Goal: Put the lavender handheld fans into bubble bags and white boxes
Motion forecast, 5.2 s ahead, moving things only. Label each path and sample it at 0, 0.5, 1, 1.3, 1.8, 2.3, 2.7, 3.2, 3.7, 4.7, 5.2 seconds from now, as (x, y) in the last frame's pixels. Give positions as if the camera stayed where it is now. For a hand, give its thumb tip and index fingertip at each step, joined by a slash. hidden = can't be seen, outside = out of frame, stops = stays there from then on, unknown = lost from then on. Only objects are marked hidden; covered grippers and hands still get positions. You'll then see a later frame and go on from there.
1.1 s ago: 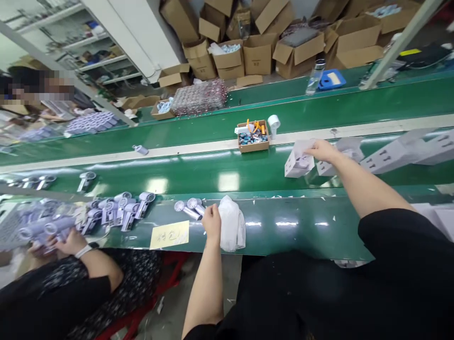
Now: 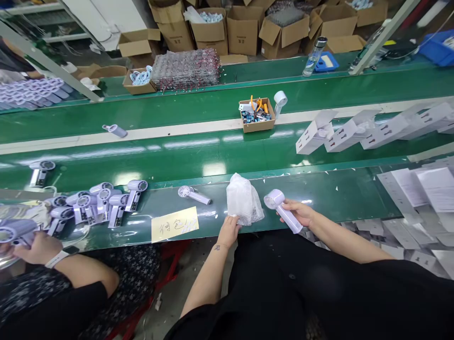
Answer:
lavender handheld fan: (282, 210) (270, 222) (302, 225) (328, 211) (335, 209) (386, 183) (342, 185) (315, 187) (314, 176) (322, 135) hidden
bubble bag: (240, 200) (244, 194) (280, 189) (320, 185) (329, 185) (385, 182) (345, 182) (317, 183) (315, 172) (322, 134) hidden
white product box: hidden hidden hidden hidden hidden outside (417, 183) (388, 183) (312, 188) (302, 143) (319, 133)
left hand: (239, 224)/(241, 219) (254, 214)/(255, 217) (279, 214)/(280, 216) (316, 208)/(314, 203) (342, 198)/(339, 201) unknown
right hand: (282, 208)/(277, 202) (271, 224)/(262, 213) (297, 217)/(295, 210) (325, 202)/(328, 202) (334, 199)/(333, 200) (401, 184)/(393, 190) (430, 200)/(438, 208) (398, 200)/(402, 204) (317, 199)/(326, 184) (327, 146)/(329, 130) (316, 162)/(318, 157)

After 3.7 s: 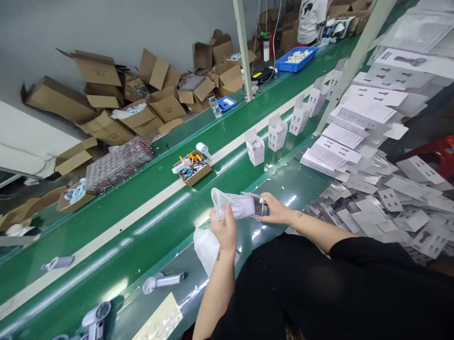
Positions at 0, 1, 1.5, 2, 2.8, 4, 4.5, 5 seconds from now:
lavender handheld fan: (238, 206) (237, 164) hidden hidden hidden hidden hidden hidden
bubble bag: (233, 205) (237, 163) hidden hidden hidden hidden hidden hidden
white product box: (258, 206) (241, 168) (252, 151) stops
lavender handheld fan: (162, 281) (162, 281) hidden hidden (245, 255) (270, 221) (280, 217) (280, 207)
bubble bag: hidden hidden hidden (213, 251) (202, 247) (245, 198) (281, 217) (281, 204)
left hand: (232, 206)/(227, 205) (210, 231)/(209, 229) unknown
right hand: (259, 218)/(258, 202) (246, 169)/(240, 158) (244, 186)/(245, 181) unknown

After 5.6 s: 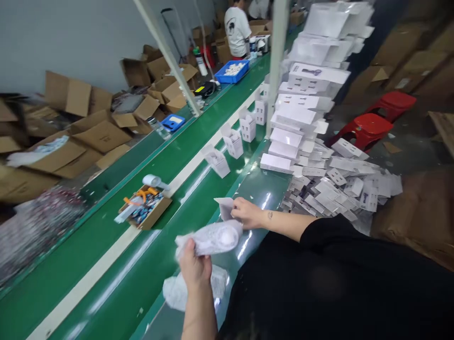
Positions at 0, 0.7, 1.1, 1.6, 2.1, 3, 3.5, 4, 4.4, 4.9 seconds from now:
lavender handheld fan: (213, 239) (227, 219) (230, 217) (193, 185) hidden hidden hidden hidden hidden hidden
bubble bag: (209, 240) (224, 217) (229, 216) (193, 185) hidden hidden hidden hidden hidden hidden
white product box: (226, 209) (237, 215) (233, 212) (201, 184) (207, 170) stops
lavender handheld fan: hidden outside outside outside outside (213, 303) (227, 297) (243, 265) (255, 246) (245, 205)
bubble bag: hidden hidden hidden hidden (194, 294) (181, 306) (194, 281) (216, 246) (254, 241) (247, 206)
left hand: (193, 236)/(193, 239) (219, 217)/(218, 213) (241, 229)/(234, 218) (163, 313)/(168, 309) outside/(160, 336) (204, 293)/(210, 294) (212, 295)/(217, 293) (232, 255)/(234, 256) (248, 238)/(249, 242) (245, 209)/(244, 209)
right hand: (234, 222)/(234, 217) (238, 231)/(234, 211) (240, 226)/(233, 208) (203, 191)/(195, 176) (206, 243)/(208, 238) (218, 295)/(216, 285) (227, 285)/(229, 277) (239, 249)/(243, 249) (261, 233)/(265, 232) (263, 183)/(266, 184)

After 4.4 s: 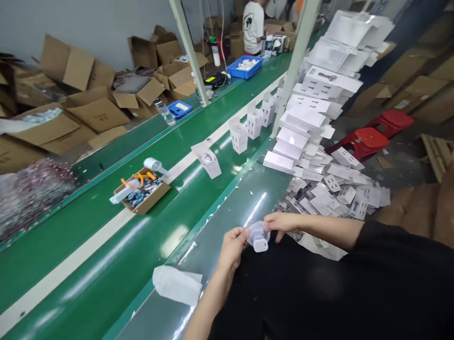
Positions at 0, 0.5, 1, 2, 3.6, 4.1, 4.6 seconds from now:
lavender handheld fan: (259, 237) (252, 197) (225, 218) (217, 218) (180, 184) hidden hidden
bubble bag: (257, 233) (252, 200) (220, 221) (219, 216) (185, 182) hidden hidden
white product box: (279, 162) (279, 162) (262, 178) (223, 214) (200, 181) (204, 169) (204, 169)
lavender handheld fan: outside outside outside outside outside outside (204, 275)
left hand: (250, 230)/(250, 235) (249, 203)/(247, 202) (209, 218)/(208, 223) (222, 228)/(222, 217) (163, 233)/(154, 229) outside (190, 302)/(193, 297)
right hand: (263, 227)/(267, 226) (268, 179)/(271, 181) (268, 185)/(273, 183) (225, 231)/(220, 212) (193, 190)/(184, 177) (186, 269)/(188, 263) (199, 277)/(200, 265)

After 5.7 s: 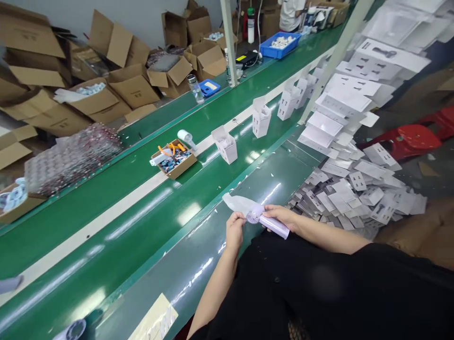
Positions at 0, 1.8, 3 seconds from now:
lavender handheld fan: (267, 220) (296, 163) (253, 169)
bubble bag: (243, 206) (288, 167) (244, 175)
left hand: (244, 220)/(244, 220) (301, 183)/(291, 156) (239, 169)/(231, 171)
right hand: (262, 216)/(260, 212) (289, 158)/(292, 159) unknown

